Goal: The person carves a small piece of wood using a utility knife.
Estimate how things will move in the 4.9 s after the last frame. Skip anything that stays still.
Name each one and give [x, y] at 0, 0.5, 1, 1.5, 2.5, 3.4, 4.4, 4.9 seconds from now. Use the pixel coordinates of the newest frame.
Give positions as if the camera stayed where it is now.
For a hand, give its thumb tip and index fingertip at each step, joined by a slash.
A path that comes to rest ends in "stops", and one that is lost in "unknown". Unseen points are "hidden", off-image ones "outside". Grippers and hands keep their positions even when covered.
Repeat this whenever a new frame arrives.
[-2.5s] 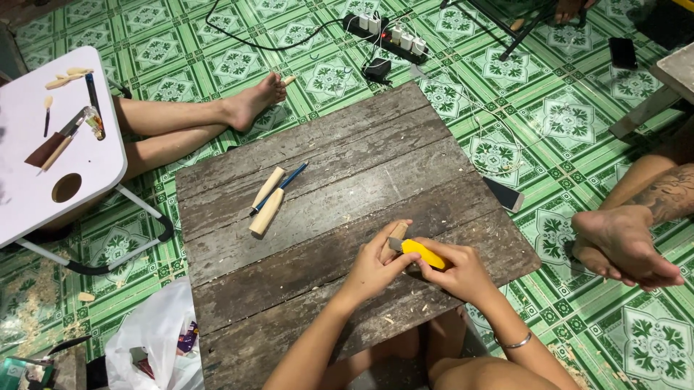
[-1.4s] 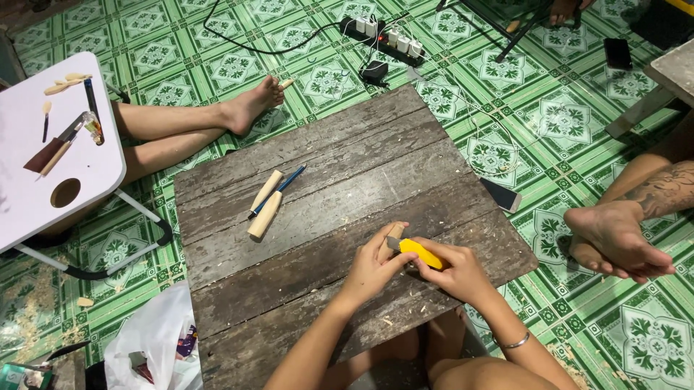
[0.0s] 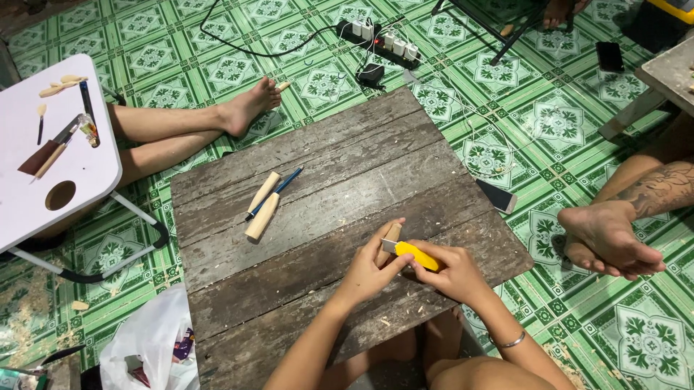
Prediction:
left hand: [410, 255]/[402, 217] [411, 255]/[406, 222] [410, 252]/[403, 216] [411, 255]/[402, 218] [410, 258]/[406, 232] [406, 255]/[407, 226] [411, 253]/[403, 237] [411, 256]/[404, 242]

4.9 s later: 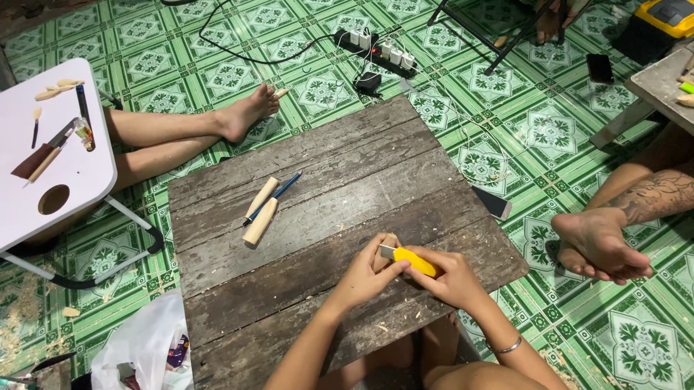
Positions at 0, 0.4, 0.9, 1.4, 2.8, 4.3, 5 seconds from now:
left hand: [409, 262]/[402, 248] [409, 258]/[392, 258] [411, 262]/[402, 250] [405, 256]/[397, 249] [373, 242]/[385, 220] [409, 264]/[405, 239] [407, 262]/[398, 248]

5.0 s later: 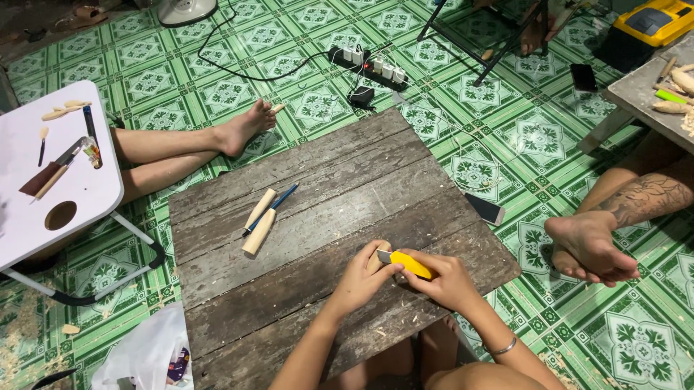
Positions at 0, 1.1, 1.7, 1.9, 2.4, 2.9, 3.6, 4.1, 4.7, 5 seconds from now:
left hand: [402, 266]/[394, 253] [402, 266]/[393, 238] [402, 260]/[396, 249] [405, 270]/[395, 245] [406, 264]/[394, 247] [389, 255]/[389, 243] [391, 255]/[391, 244] [394, 265]/[389, 232] [395, 266]/[391, 233] [393, 259]/[391, 230]
right hand: [405, 273]/[404, 255] [405, 274]/[405, 256] [408, 270]/[408, 252] [406, 276]/[404, 257] [406, 272]/[402, 252] [437, 321]/[407, 317] [425, 296]/[418, 256] [395, 274]/[390, 250] [401, 272]/[395, 253] [401, 270]/[398, 251]

